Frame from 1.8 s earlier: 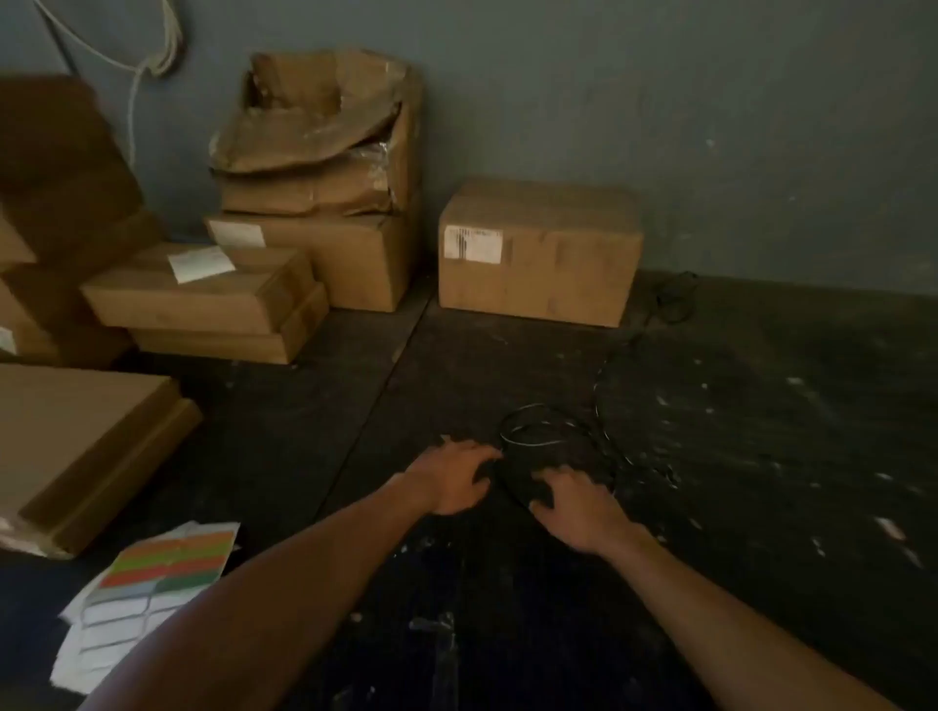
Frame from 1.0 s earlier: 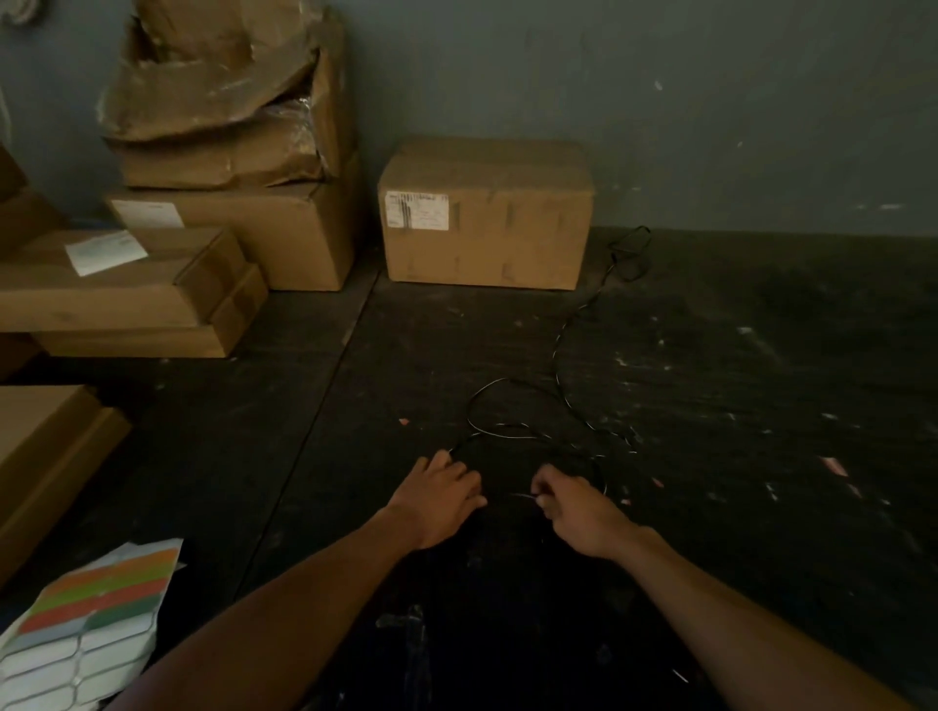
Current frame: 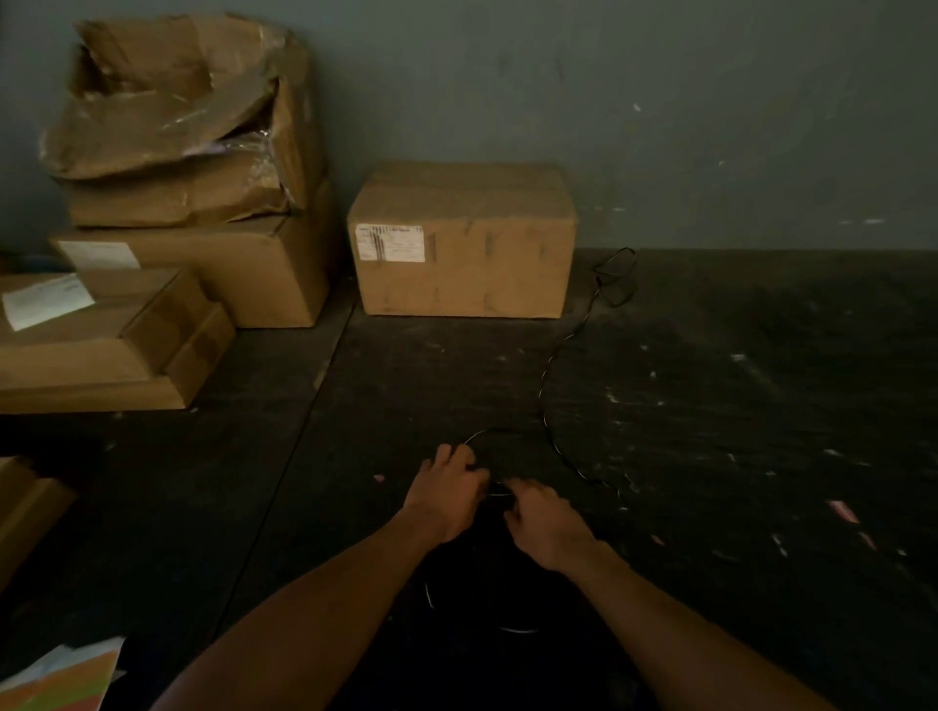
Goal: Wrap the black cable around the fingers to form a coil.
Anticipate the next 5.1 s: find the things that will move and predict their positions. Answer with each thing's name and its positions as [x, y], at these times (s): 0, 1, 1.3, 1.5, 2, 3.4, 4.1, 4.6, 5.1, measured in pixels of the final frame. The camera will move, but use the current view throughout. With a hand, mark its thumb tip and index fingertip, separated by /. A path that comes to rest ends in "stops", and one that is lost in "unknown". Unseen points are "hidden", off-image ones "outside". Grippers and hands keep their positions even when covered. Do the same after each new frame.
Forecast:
thin black cable: [545, 447] [569, 483] [637, 444] [637, 438] [661, 455] [622, 499] [828, 380] [560, 469] [424, 390]
left hand: [479, 501]/[483, 483] [469, 359]/[478, 376] [446, 322]/[458, 361] [454, 310]/[468, 351] [502, 239]/[569, 258] [440, 197]/[490, 174] [506, 321]/[577, 305] [480, 219]/[580, 191] [416, 173]/[474, 136]
right hand: [504, 508]/[498, 481] [521, 365]/[516, 358] [601, 224]/[585, 236] [571, 250]/[551, 232] [563, 212]/[551, 225] [458, 385]/[454, 416] [540, 182]/[551, 178] [561, 284]/[546, 309] [408, 424]/[399, 443]

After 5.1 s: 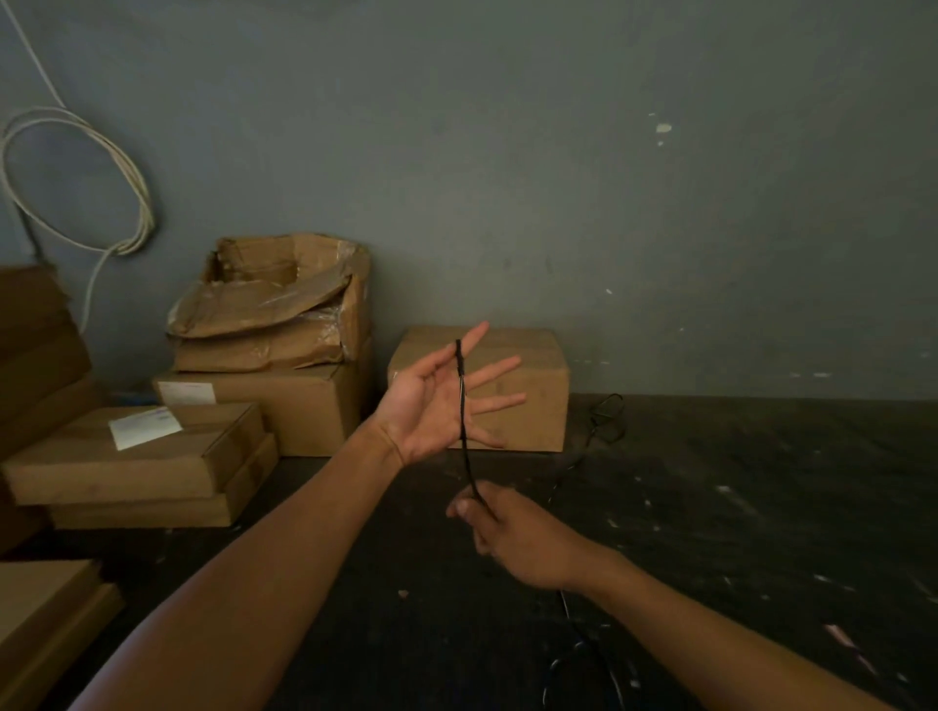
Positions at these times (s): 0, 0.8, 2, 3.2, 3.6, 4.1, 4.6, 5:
thin black cable: [469, 469] [495, 432] [432, 395] [478, 421] [459, 369] [443, 369] [465, 411] [477, 441]
left hand: [465, 346]/[497, 327] [493, 431]/[532, 426] [429, 336]/[457, 318] [497, 380]/[550, 367] [469, 322]/[515, 304] [439, 320]/[469, 303] [473, 372]/[503, 365] [491, 403]/[526, 396]
right hand: [454, 500]/[446, 516] [518, 347]/[520, 345] [448, 497]/[425, 475] [534, 374]/[521, 380] [504, 460]/[492, 456] [442, 474]/[430, 481] [484, 395]/[492, 401] [507, 363]/[514, 348]

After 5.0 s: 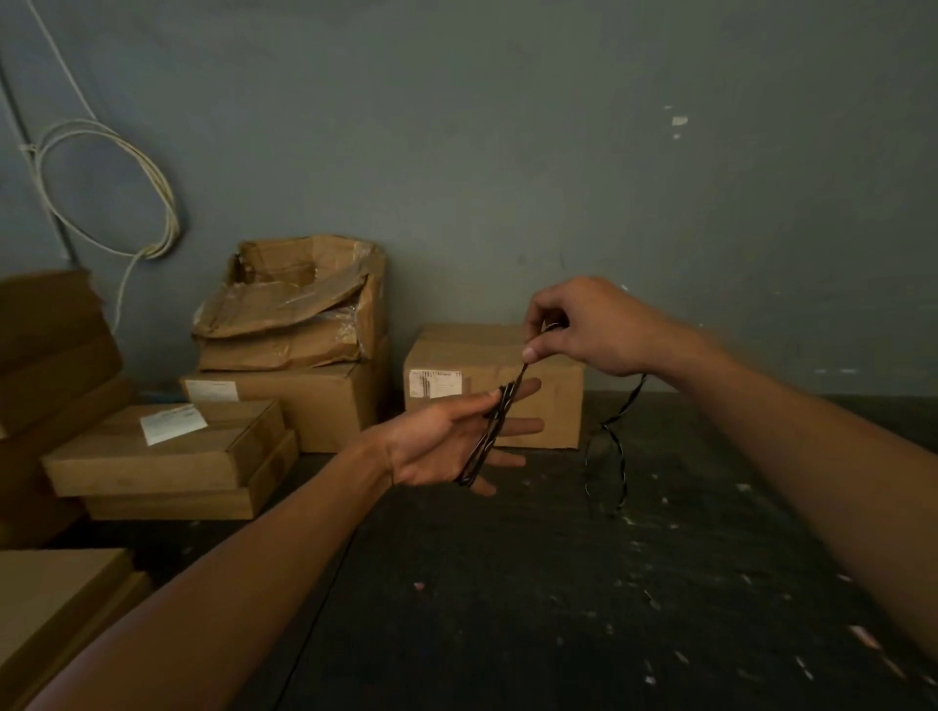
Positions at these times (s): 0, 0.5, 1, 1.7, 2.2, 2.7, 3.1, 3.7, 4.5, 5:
thin black cable: [488, 434] [493, 435] [461, 380] [468, 420] [498, 464] [497, 424] [460, 350] [445, 412] [470, 483] [457, 383]
left hand: [502, 397]/[536, 390] [509, 395]/[551, 384] [456, 336]/[493, 317] [467, 377]/[492, 365] [516, 425]/[548, 421] [506, 379]/[554, 368] [457, 302]/[493, 286] [448, 373]/[475, 357] [487, 448]/[526, 437] [459, 339]/[505, 318]
right hand: [516, 357]/[524, 342] [535, 360]/[530, 364] [477, 488]/[455, 467] [490, 448]/[492, 453] [524, 381]/[536, 370] [536, 405]/[522, 413] [469, 481]/[447, 476] [473, 426]/[477, 433] [511, 367]/[513, 366] [492, 445]/[472, 457]

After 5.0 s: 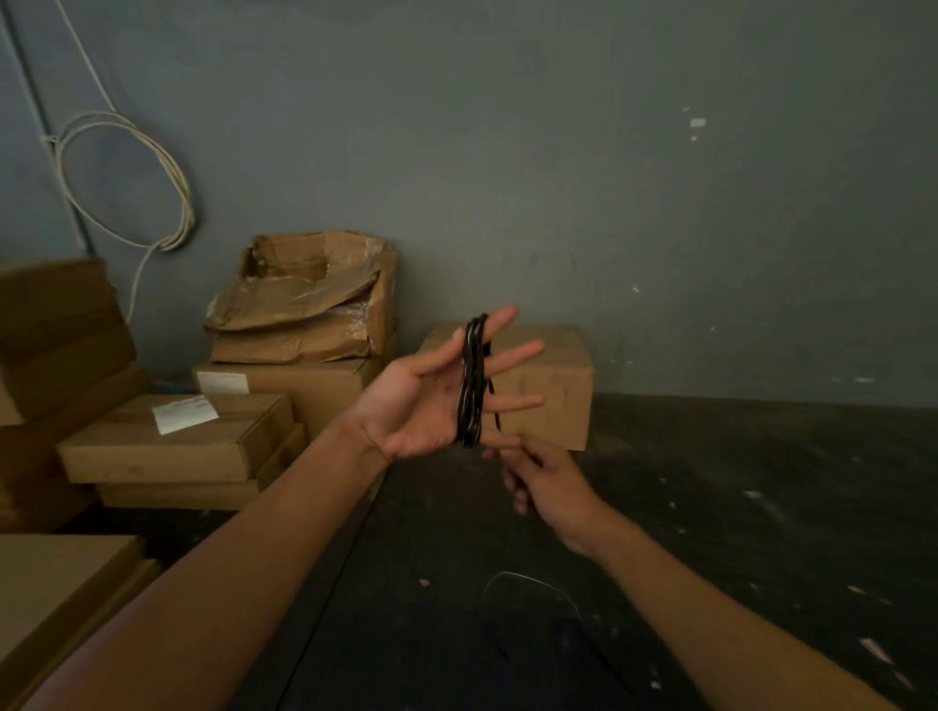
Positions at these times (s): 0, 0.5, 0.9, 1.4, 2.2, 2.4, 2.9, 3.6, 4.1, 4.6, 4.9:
thin black cable: [472, 381] [424, 387] [439, 431] [478, 453] [452, 343] [441, 343] [427, 396] [487, 437] [497, 398] [464, 326] [427, 357]
left hand: [476, 337]/[522, 318] [420, 345]/[446, 329] [445, 391]/[476, 379] [494, 413]/[538, 407] [448, 298]/[493, 278] [436, 298]/[475, 280] [428, 355]/[462, 341] [499, 398]/[544, 389] [507, 356]/[567, 338] [456, 283]/[494, 264] [415, 319]/[439, 301]
right hand: [504, 444]/[484, 456] [453, 468]/[436, 478] [478, 396]/[488, 413] [509, 354]/[530, 358] [481, 452]/[461, 473] [456, 465]/[430, 478] [466, 409]/[466, 425] [531, 339]/[536, 339] [527, 401]/[515, 420] [480, 495]/[457, 523] [468, 480]/[449, 494]

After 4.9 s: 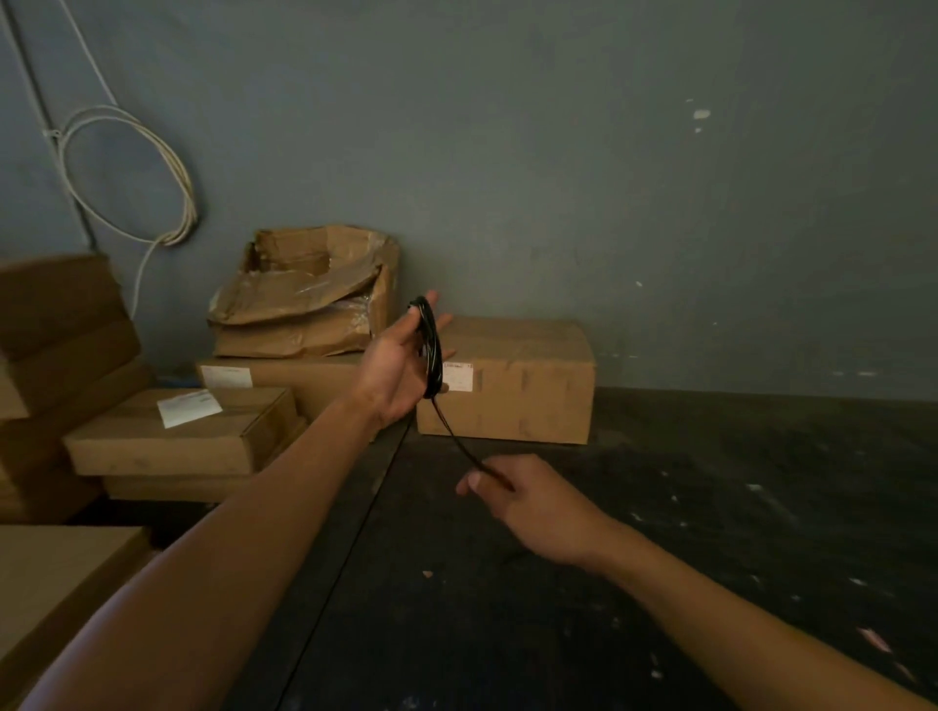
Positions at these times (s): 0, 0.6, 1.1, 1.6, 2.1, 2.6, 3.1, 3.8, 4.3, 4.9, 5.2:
thin black cable: [429, 349] [495, 436] [500, 480] [483, 418] [460, 362] [461, 384] [501, 427] [513, 447] [532, 460] [545, 465] [549, 488]
left hand: [418, 311]/[441, 293] [497, 403]/[522, 395] [513, 444]/[551, 443] [495, 379]/[558, 367] [443, 320]/[483, 298] [444, 342]/[472, 324] [495, 392]/[524, 372] [517, 423]/[543, 397] [529, 434]/[552, 440] [546, 509]/[543, 453] [541, 510]/[555, 473]
right hand: [471, 471]/[451, 485] [531, 368]/[535, 373] [554, 342]/[556, 339] [556, 351]/[552, 360] [475, 459]/[466, 454] [503, 421]/[480, 432] [511, 421]/[513, 416] [508, 444]/[507, 442] [529, 447]/[525, 454] [551, 447]/[545, 454] [553, 469]/[550, 478]

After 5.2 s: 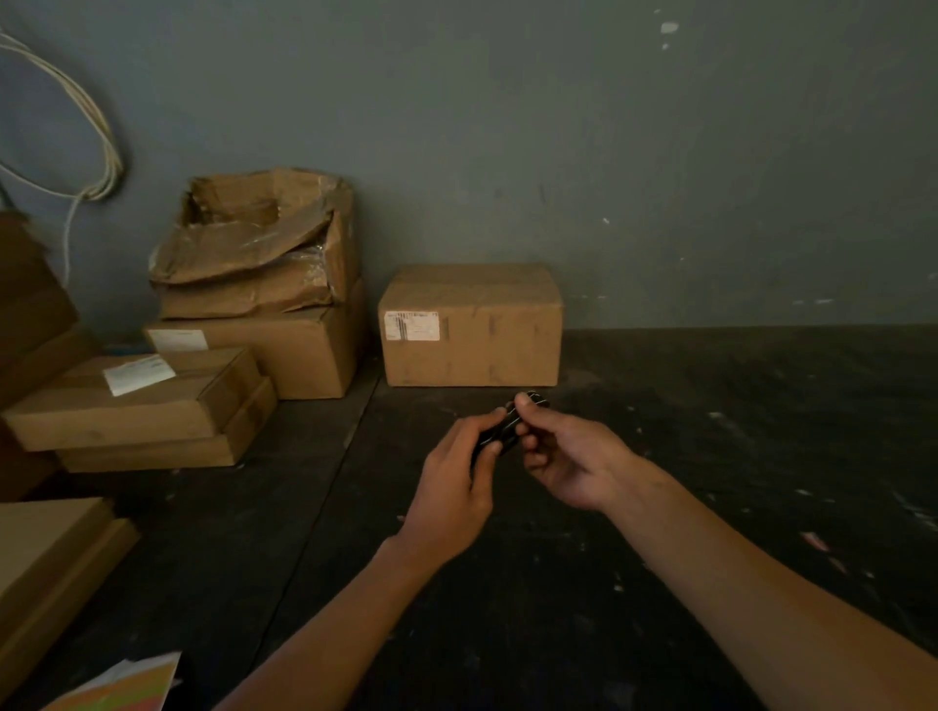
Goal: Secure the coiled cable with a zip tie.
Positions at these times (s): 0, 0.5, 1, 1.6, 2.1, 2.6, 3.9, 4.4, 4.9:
thin black cable: [506, 425] [524, 479] [536, 566] [544, 621] [523, 566] [478, 484] [470, 501] [467, 470] [468, 453]
black cable tie: hidden hidden outside outside [529, 503] [466, 433] [459, 445] [467, 434] [494, 433]
left hand: [498, 447]/[510, 409] [509, 455]/[516, 463] [519, 527]/[526, 532] [535, 568]/[539, 573] [514, 513]/[518, 524] [462, 433]/[481, 444] [458, 443]/[479, 451] [458, 436]/[470, 437] [435, 411]/[444, 422]
right hand: [510, 406]/[508, 416] [521, 455]/[535, 473] [592, 564]/[590, 583] outside [540, 517]/[529, 492] [477, 449]/[467, 417] [482, 449]/[472, 448] [482, 423]/[479, 455] [494, 444]/[497, 430]

